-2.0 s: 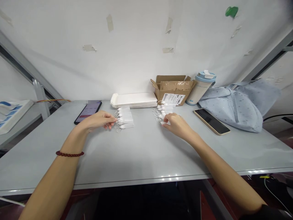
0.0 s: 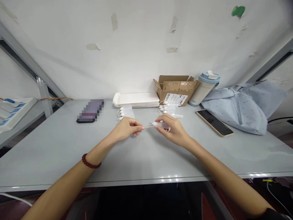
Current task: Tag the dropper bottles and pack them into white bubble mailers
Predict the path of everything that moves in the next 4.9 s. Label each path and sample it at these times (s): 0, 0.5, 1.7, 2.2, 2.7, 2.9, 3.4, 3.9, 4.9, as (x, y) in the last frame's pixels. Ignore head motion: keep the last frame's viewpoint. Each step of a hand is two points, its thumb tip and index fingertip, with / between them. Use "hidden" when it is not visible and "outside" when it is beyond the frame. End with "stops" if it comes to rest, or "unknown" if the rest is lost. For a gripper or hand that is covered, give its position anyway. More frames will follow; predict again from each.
small clear dropper bottle with white cap: (160, 125) (159, 126) (157, 130) (157, 133) stops
left hand: (146, 128)/(143, 131) (147, 128)/(147, 129) (147, 132)/(147, 134) (147, 135)/(148, 138) (148, 135)/(149, 138) (148, 135)/(149, 133) (147, 132)/(147, 135) stops
right hand: (156, 127)/(155, 124) (154, 128)/(154, 126) (153, 132)/(152, 130) (153, 135)/(150, 133) (151, 136)/(149, 134) (152, 133)/(150, 131) (152, 133)/(150, 131) stops

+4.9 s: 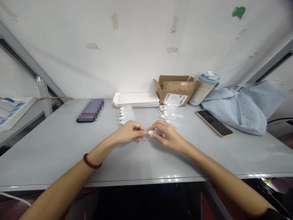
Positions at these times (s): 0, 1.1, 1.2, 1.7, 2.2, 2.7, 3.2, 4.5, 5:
small clear dropper bottle with white cap: (156, 132) (127, 110) stops
small clear dropper bottle with white cap: (172, 123) (171, 122) (171, 122) (165, 125) (159, 130) (158, 131) stops
left hand: (149, 133)/(146, 137) (122, 111)/(119, 115) (121, 111)/(118, 113) (126, 109)/(126, 112) (145, 123)/(146, 127) (147, 126)/(145, 131) (148, 127)/(146, 133) stops
right hand: (151, 135)/(150, 133) (170, 123)/(172, 122) (170, 124)/(172, 123) (163, 127)/(164, 126) (156, 131)/(156, 134) (155, 132)/(154, 135) stops

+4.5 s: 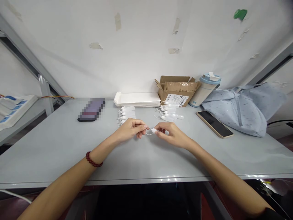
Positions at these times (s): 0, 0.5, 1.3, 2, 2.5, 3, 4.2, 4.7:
small clear dropper bottle with white cap: (159, 131) (159, 131) (157, 132) (157, 131) (156, 132) (132, 108) (128, 109) (128, 108)
left hand: (149, 126)/(146, 133) (149, 127)/(147, 133) (149, 130)/(148, 135) (149, 128)/(147, 131) (149, 130)/(147, 133) (123, 108)/(122, 111) (120, 109)/(119, 115) (134, 115)/(130, 120)
right hand: (156, 132)/(154, 135) (155, 132)/(153, 135) (154, 134)/(151, 136) (153, 132)/(151, 134) (153, 134)/(151, 136) (161, 122)/(160, 121) (168, 122)/(166, 118) (166, 124)/(165, 120)

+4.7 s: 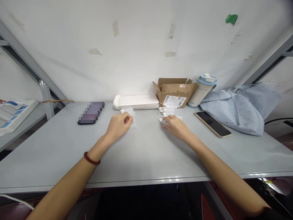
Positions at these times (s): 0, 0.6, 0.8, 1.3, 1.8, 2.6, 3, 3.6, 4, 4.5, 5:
small clear dropper bottle with white cap: (166, 121) (158, 125) (158, 124) (159, 123) (158, 125) (158, 125) (158, 126) stops
left hand: (133, 117)/(129, 122) (144, 129)/(145, 127) (145, 130)/(146, 133) (147, 131)/(147, 134) (147, 130)/(148, 133) (147, 130)/(148, 133) (147, 130)/(148, 133) (148, 132)/(148, 134) (148, 132)/(148, 135) (148, 130)/(148, 132) (147, 129)/(147, 131)
right hand: (165, 125)/(163, 121) (158, 123)/(156, 125) (159, 121)/(157, 126) (159, 119)/(158, 125) (159, 120)/(158, 127) (159, 120)/(159, 127) (159, 121)/(160, 129) (158, 123)/(158, 130) (157, 124)/(157, 131) (157, 123)/(155, 128) (157, 122)/(156, 128)

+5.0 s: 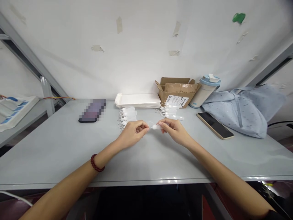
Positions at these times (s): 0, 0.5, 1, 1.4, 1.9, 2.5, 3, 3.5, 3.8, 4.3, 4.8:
small clear dropper bottle with white cap: (158, 126) (158, 128) (144, 115) (132, 115) (131, 118) (130, 116) hidden hidden hidden hidden hidden
small clear dropper bottle with white cap: hidden hidden hidden hidden (172, 117) (171, 118) (163, 118) (160, 122) (159, 123) stops
left hand: (149, 129)/(149, 131) (150, 130)/(149, 132) (136, 118)/(133, 121) (125, 117)/(122, 119) (124, 117)/(121, 121) (128, 110)/(125, 117) (143, 121)/(142, 123) (147, 127)/(146, 130) (148, 125)/(147, 128) stops
right hand: (159, 122)/(158, 128) (159, 123)/(158, 130) (162, 119)/(160, 119) (169, 118)/(165, 114) (172, 120)/(168, 116) (171, 121)/(169, 117) (165, 118)/(161, 119) (162, 120)/(158, 123) (161, 121)/(157, 123) stops

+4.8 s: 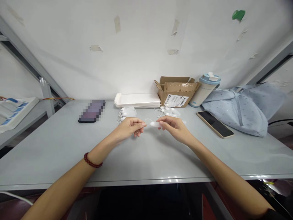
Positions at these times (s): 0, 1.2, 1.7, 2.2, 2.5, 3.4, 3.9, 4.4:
small clear dropper bottle with white cap: (158, 124) (157, 125) (157, 126) (156, 127) (156, 128) (157, 129) (155, 128) (132, 119)
left hand: (147, 124)/(146, 129) (147, 125)/(146, 130) (148, 125)/(146, 130) (147, 126)/(145, 130) (148, 127)/(146, 131) (149, 131)/(146, 134) (146, 130)/(144, 133) (126, 121)/(123, 125)
right hand: (160, 122)/(156, 124) (159, 122)/(156, 125) (158, 123)/(155, 127) (156, 125)/(153, 127) (155, 126)/(152, 128) (155, 127)/(153, 127) (155, 128)/(153, 126) (167, 121)/(163, 118)

